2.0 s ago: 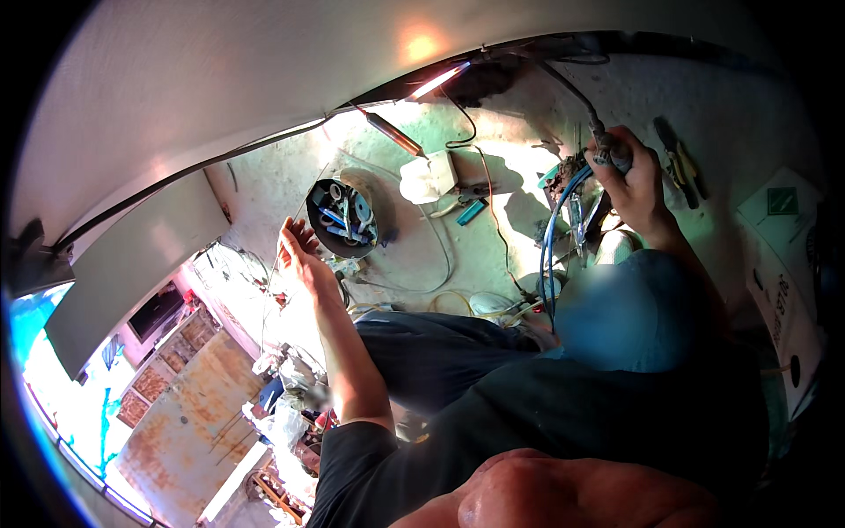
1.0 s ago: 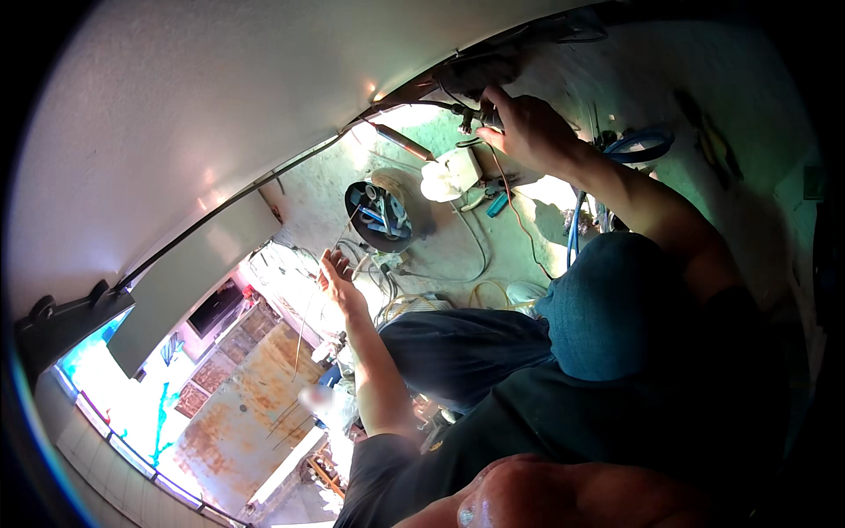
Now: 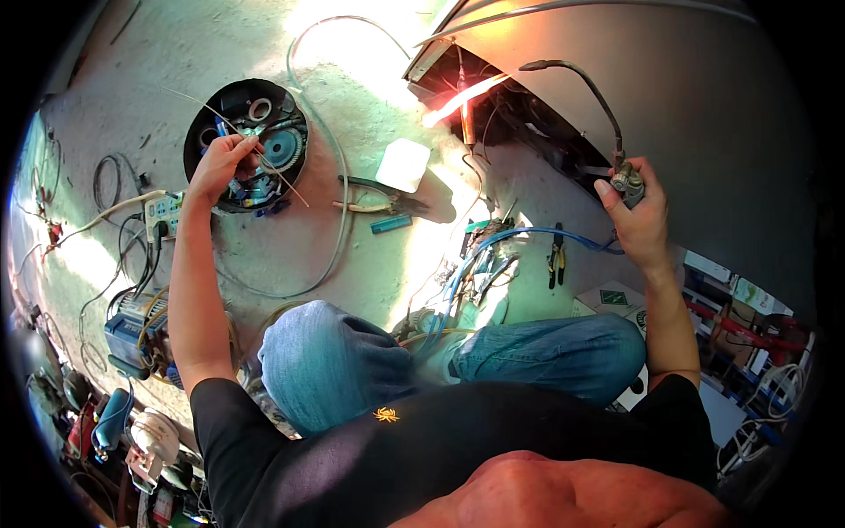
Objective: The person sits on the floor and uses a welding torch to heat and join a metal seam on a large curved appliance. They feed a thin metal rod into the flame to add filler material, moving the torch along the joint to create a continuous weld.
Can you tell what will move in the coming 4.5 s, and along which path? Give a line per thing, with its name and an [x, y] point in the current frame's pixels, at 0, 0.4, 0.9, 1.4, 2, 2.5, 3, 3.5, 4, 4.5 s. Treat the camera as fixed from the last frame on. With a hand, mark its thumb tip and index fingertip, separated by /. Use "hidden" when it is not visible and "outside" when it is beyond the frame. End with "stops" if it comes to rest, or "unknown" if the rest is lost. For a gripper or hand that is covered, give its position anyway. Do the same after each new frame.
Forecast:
gas welding torch with curved neck: [621, 166] [569, 115] [575, 115] [602, 121] [592, 127] [595, 128] [612, 142] [653, 192] [662, 268] [654, 361]
shorter thin filler rod: [242, 136] [254, 133] [263, 134] [273, 138] [276, 141] [276, 141] [273, 140] [264, 134] [245, 127] [245, 120]
left hand: [255, 135]/[258, 153] [263, 136]/[265, 152] [268, 137]/[267, 151] [269, 136]/[268, 147] [269, 136]/[268, 149] [270, 137]/[268, 150] [270, 135]/[268, 150] [269, 137]/[271, 149] [259, 135]/[267, 143] [255, 123]/[262, 132]
right hand: [601, 183]/[615, 176] [548, 131]/[570, 124] [551, 125]/[571, 115] [570, 136]/[592, 123] [569, 134]/[589, 121] [570, 139]/[591, 126] [582, 150]/[604, 139] [620, 198]/[645, 191] [644, 271]/[653, 271] [641, 361]/[647, 362]

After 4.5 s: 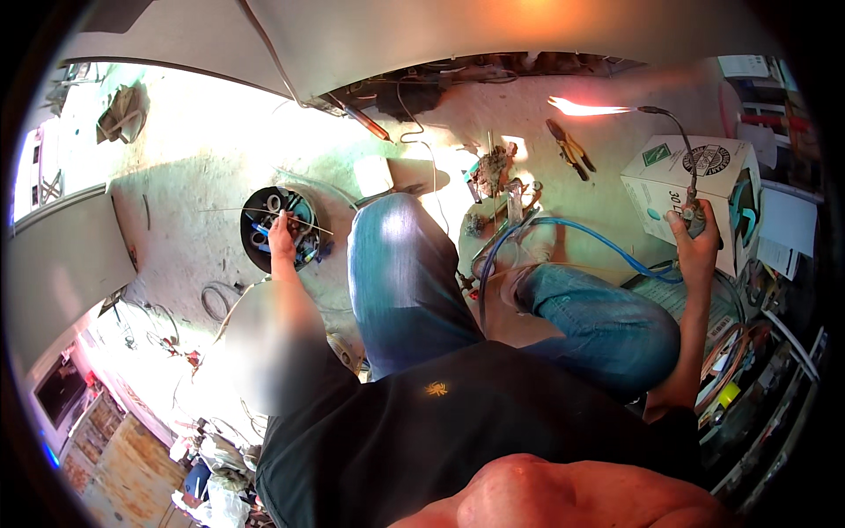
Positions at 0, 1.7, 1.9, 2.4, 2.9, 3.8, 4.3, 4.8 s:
gas welding torch with curved neck: [691, 205] [643, 172] [626, 152] [569, 105] [556, 103] [584, 101] [639, 112] [662, 175]
shorter thin filler rod: [275, 213] hidden [274, 235] stops
long thin filler rod: hidden hidden hidden hidden hidden hidden [514, 161] [494, 166]
left hand: [281, 211]/[290, 212] [148, 37]/[114, 66] [147, 37]/[117, 63] [213, 134]/[206, 127] [490, 396]/[467, 369] [406, 357]/[384, 341] [399, 255]/[394, 260] [502, 194]/[484, 210]
right hand: [673, 212]/[685, 210] [634, 186]/[649, 178] [620, 164]/[633, 158] [570, 122]/[576, 104] [553, 123]/[558, 103] [575, 119]/[581, 108] [629, 125]/[635, 118] [651, 182]/[657, 183]

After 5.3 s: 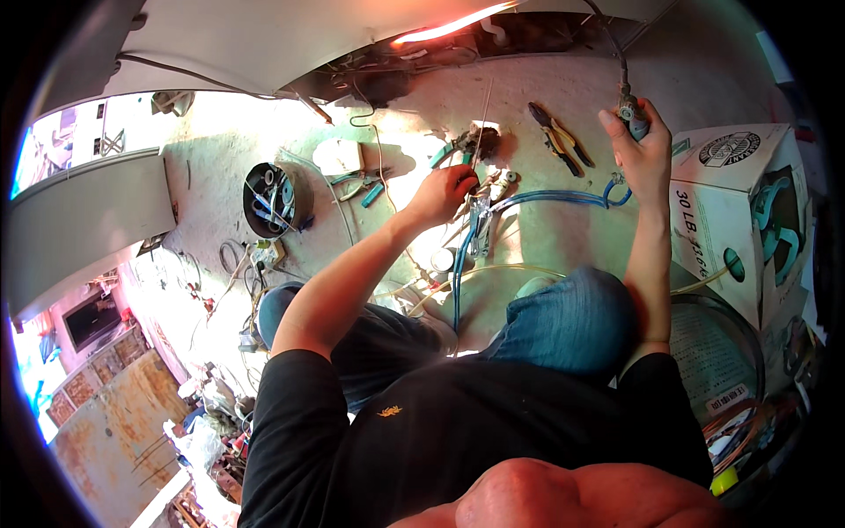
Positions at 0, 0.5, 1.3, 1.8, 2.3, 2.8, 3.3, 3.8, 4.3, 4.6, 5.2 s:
gas welding torch with curved neck: [627, 104] [645, 120] [529, 61] [409, 45] [395, 76] [388, 75] [394, 75] [383, 77] [381, 82] [383, 87] [394, 78]
long thin filler rod: [477, 153] [230, 17] [237, 193] [249, 181] [269, 171] [275, 164] [278, 180] [282, 160] [284, 156] [283, 157] [279, 171]
left hand: [471, 178]/[470, 181] [211, 74]/[241, 15] [228, 201]/[235, 189] [267, 166]/[272, 157] [282, 157]/[289, 149] [290, 152]/[295, 144] [295, 147]/[300, 139] [297, 149]/[301, 141] [295, 148]/[300, 140] [294, 149]/[299, 142] [301, 145]/[306, 137]
right hand: [605, 113]/[617, 119] [630, 130]/[635, 134] [520, 79]/[537, 88] [402, 67]/[421, 46] [393, 90]/[409, 76] [386, 88]/[397, 69] [388, 88]/[405, 63] [382, 88]/[398, 77] [381, 93]/[401, 85] [383, 96]/[401, 84] [394, 87]/[409, 67]

